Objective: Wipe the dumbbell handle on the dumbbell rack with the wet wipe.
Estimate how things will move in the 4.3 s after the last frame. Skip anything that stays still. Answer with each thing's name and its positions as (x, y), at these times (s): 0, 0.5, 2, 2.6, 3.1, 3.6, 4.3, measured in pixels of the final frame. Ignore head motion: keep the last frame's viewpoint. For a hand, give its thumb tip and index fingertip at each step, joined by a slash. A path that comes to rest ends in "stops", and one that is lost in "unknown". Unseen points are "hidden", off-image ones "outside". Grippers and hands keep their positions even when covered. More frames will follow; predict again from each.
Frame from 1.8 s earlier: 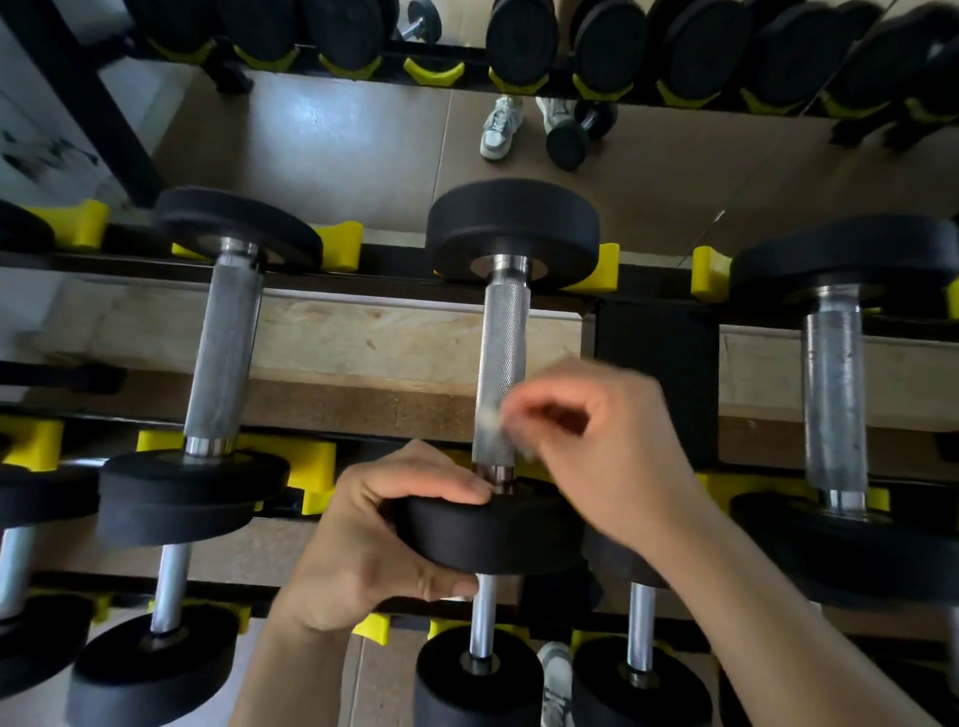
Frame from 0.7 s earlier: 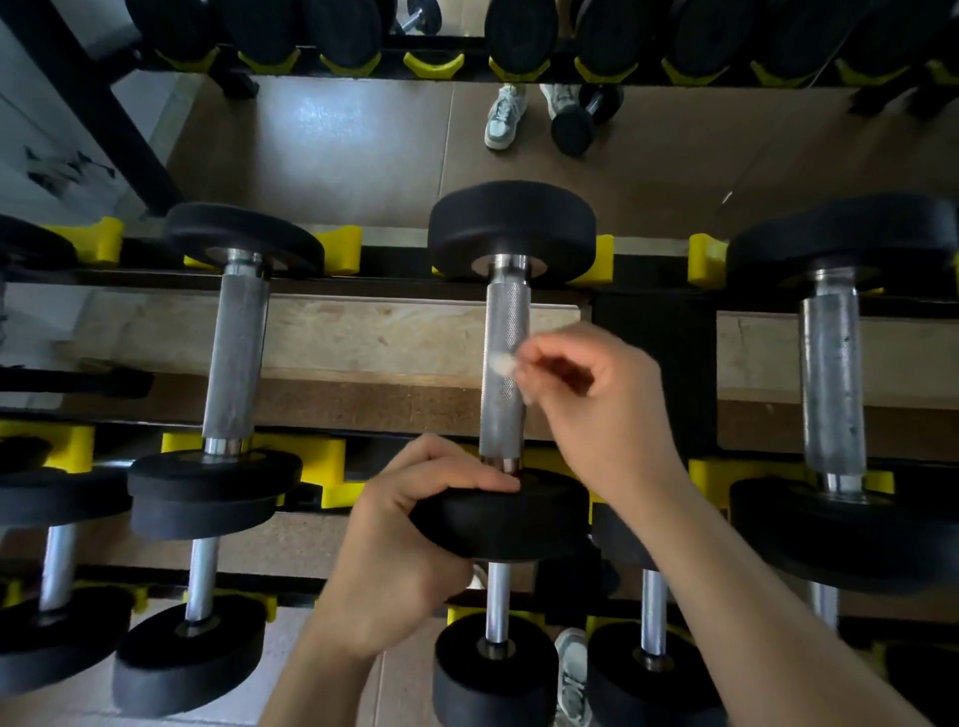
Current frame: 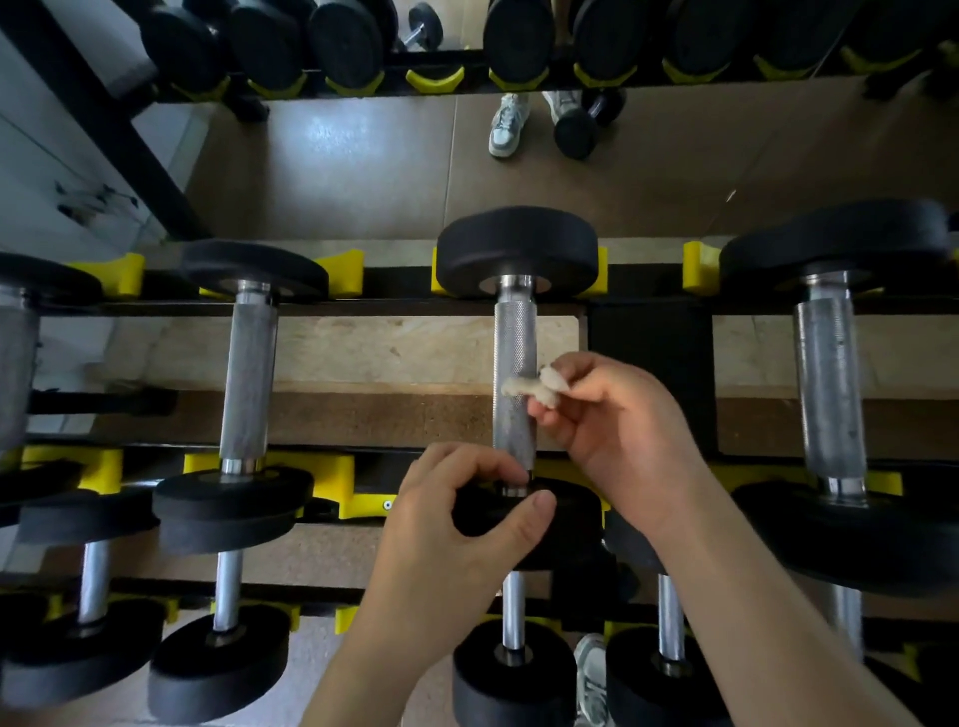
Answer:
crumpled white wet wipe: (538, 387) (530, 440) hidden (531, 469) (494, 393) (507, 401) (512, 366)
left hand: (557, 500)/(532, 478) (554, 502)/(565, 481) (549, 372)/(540, 372) (540, 500)/(513, 458) (529, 495)/(501, 458) (591, 587)/(582, 509) (522, 600)/(530, 500)
right hand: (562, 389)/(556, 381) (526, 440)/(528, 432) (538, 389)/(536, 382) (518, 463)/(530, 463) (497, 405)/(500, 398) (517, 388)/(508, 384) (514, 370)/(521, 354)

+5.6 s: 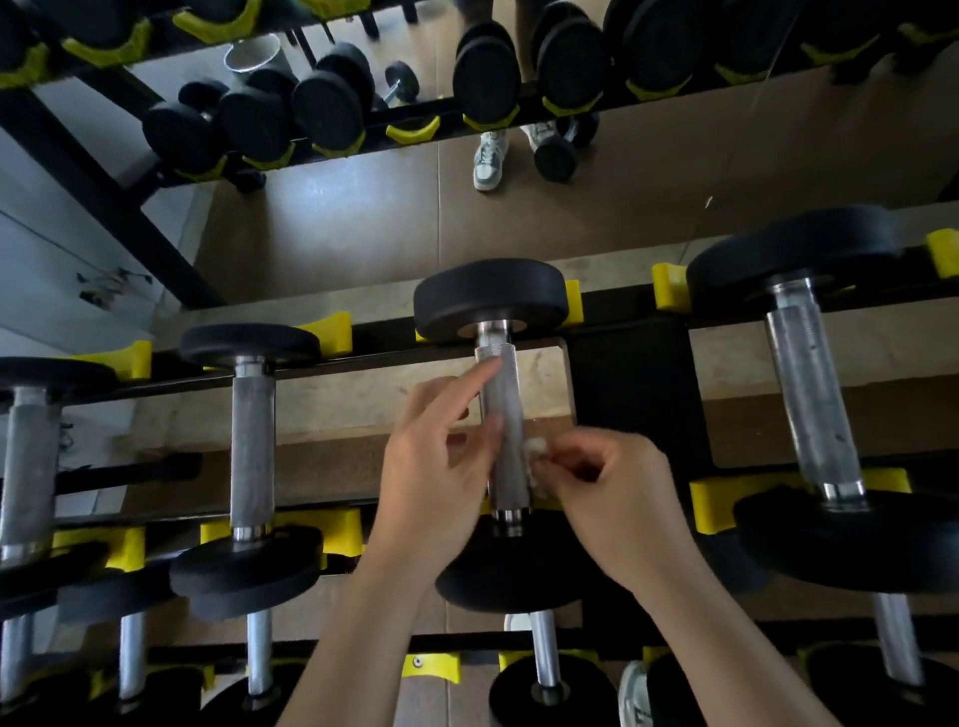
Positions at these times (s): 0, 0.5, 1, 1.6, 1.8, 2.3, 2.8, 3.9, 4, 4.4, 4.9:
crumpled white wet wipe: (535, 448) (536, 484) (516, 445) (493, 398) (489, 330) (493, 430) hidden hidden (533, 455) (534, 403) (536, 494)
left hand: (498, 423)/(501, 358) (496, 489)/(517, 441) (497, 487)/(514, 475) (486, 393)/(479, 389) (483, 338)/(481, 340) (513, 430)/(493, 454) (527, 391)/(526, 409) (508, 386)/(508, 394) (526, 466)/(521, 475) (521, 387)/(513, 394) (550, 478)/(550, 431)
right hand: (527, 460)/(519, 458) (538, 491)/(534, 501) (509, 503)/(483, 502) (506, 402)/(502, 382) (507, 342)/(505, 330) (507, 425)/(497, 418) (549, 426)/(514, 392) (540, 415)/(513, 377) (544, 439)/(514, 402) (552, 440)/(525, 375) (555, 467)/(553, 493)

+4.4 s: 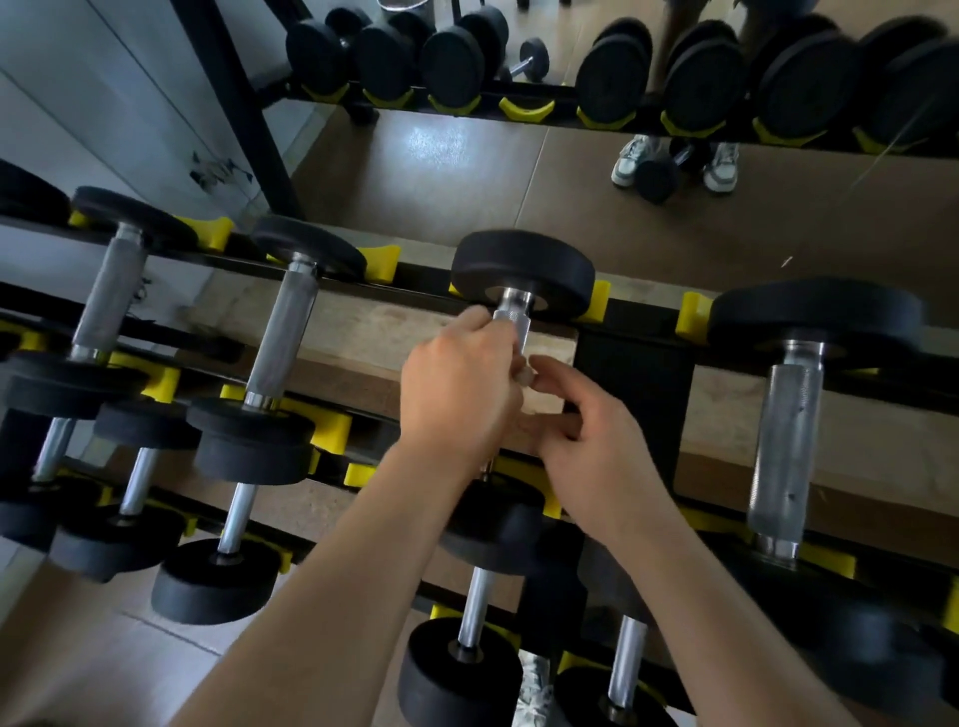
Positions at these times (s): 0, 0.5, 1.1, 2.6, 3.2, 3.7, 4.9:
crumpled white wet wipe: (526, 373) (494, 442) (766, 481) outside (845, 492) (829, 487) (823, 375)
left hand: (519, 355)/(510, 359) (510, 433)/(525, 395) (685, 483)/(737, 454) (896, 515)/outside (856, 492)/(873, 497) (795, 513)/(849, 490) (930, 640)/(790, 505)
right hand: (529, 409)/(527, 347) (519, 427)/(509, 448) (761, 469)/(756, 461) outside (862, 506)/(853, 481) (821, 486)/(819, 454) (815, 384)/(813, 373)

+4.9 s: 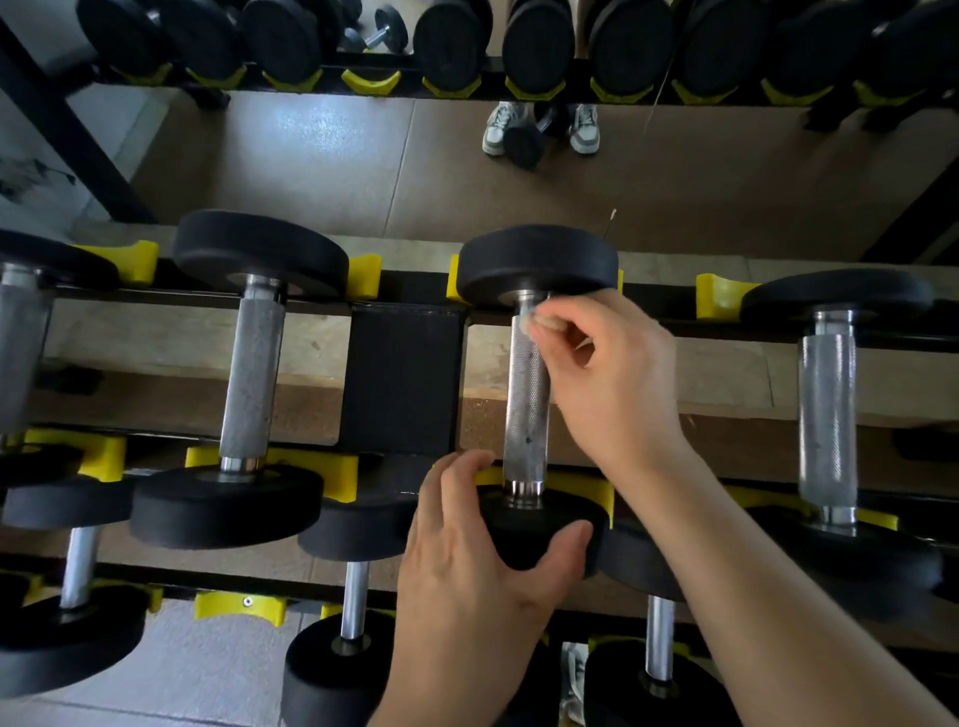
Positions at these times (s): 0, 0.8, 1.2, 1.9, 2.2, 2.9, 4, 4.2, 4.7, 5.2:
crumpled white wet wipe: (542, 321) (541, 353) (529, 336) (521, 429) (527, 412) (513, 386) (505, 322) (518, 369) (519, 321) (573, 352)
black dumbbell with chrome handle: (527, 399) (527, 395) (525, 396) (527, 399) (526, 392) (505, 395) (515, 394) (509, 393) (520, 394) (530, 398)
left hand: (595, 551)/(508, 450) (595, 551)/(581, 510) (589, 565)/(580, 501) (579, 579)/(582, 516) (516, 568)/(522, 535) (492, 575)/(513, 497) (584, 590)/(569, 507) (570, 590)/(560, 502) (586, 587)/(589, 507) (550, 348)/(533, 337)
right hand: (536, 331)/(536, 320) (532, 354)/(540, 366) (529, 342)/(527, 339) (523, 431)/(535, 445) (520, 413)/(533, 422) (516, 394)/(509, 387) (518, 325)/(518, 306) (507, 378)/(510, 358) (527, 334)/(535, 325) (564, 353)/(561, 342)

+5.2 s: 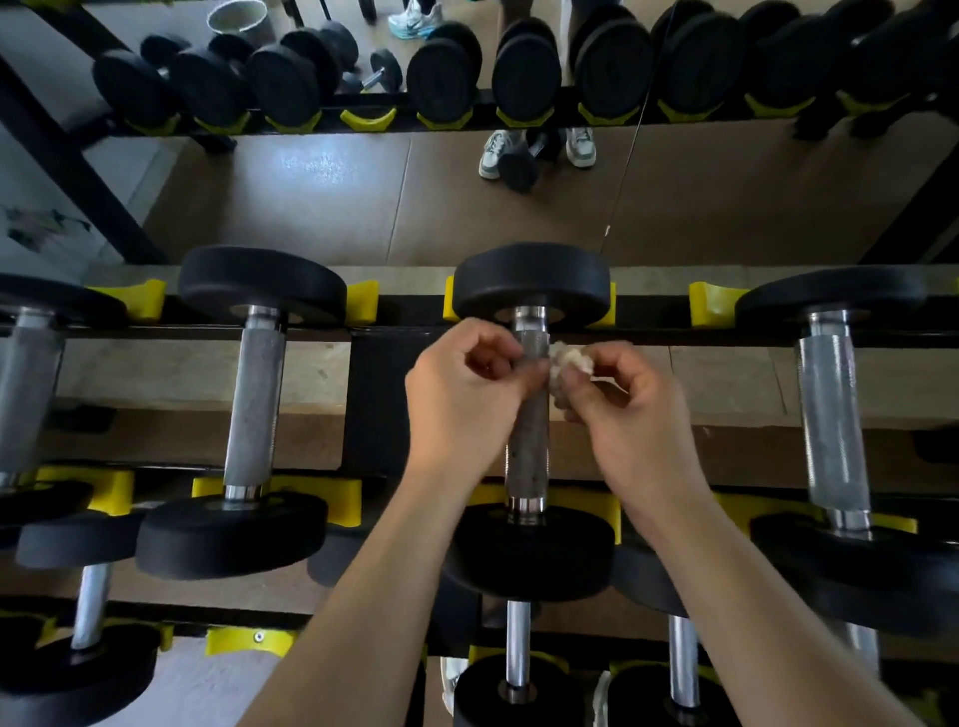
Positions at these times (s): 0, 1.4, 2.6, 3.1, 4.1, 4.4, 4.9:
crumpled white wet wipe: (568, 364) (567, 365) (561, 395) (550, 376) (528, 340) (536, 385) (513, 398)
left hand: (546, 361)/(528, 351) (582, 359)/(583, 337) (534, 435)/(555, 397) (569, 480)/(573, 432) (516, 347)/(527, 340) (524, 390)/(535, 386) (523, 404)/(522, 406)
right hand: (559, 365)/(556, 354) (561, 375)/(540, 387) (558, 399)/(560, 391) (531, 492)/(533, 489) (558, 405)/(548, 371) (558, 398)/(548, 346) (560, 420)/(543, 372)

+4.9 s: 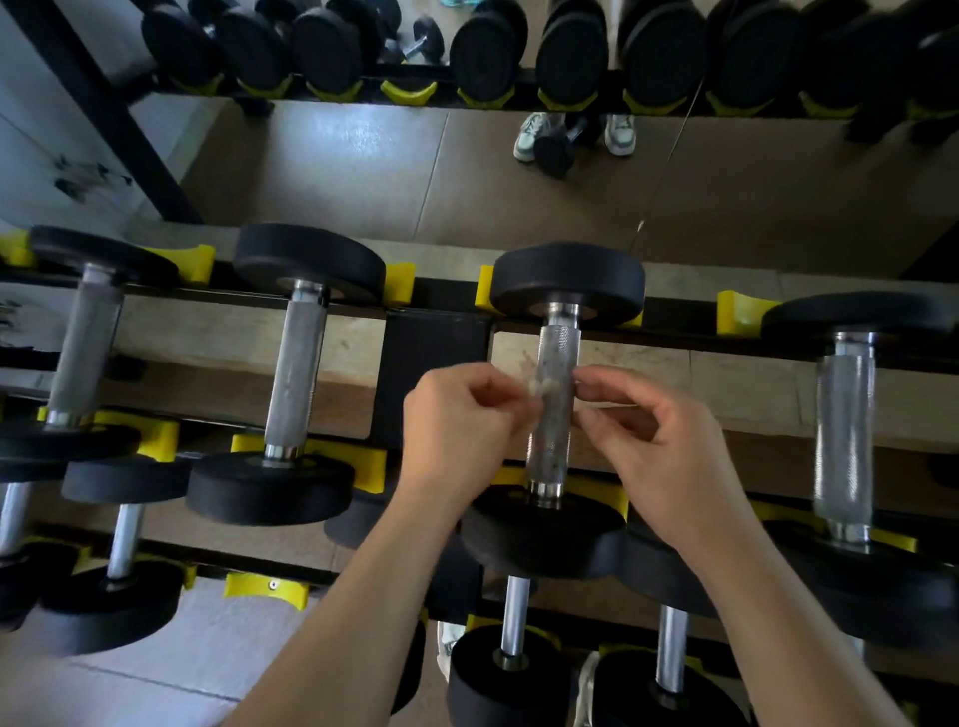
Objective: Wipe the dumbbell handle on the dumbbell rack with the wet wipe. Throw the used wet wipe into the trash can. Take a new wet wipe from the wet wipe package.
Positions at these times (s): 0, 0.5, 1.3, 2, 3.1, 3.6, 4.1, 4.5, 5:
left hand: (546, 395)/(546, 397) (563, 422)/(572, 414) (586, 470)/(583, 475) unknown
right hand: (581, 413)/(569, 366) (608, 424)/(594, 386) (625, 499)/(599, 433) unknown

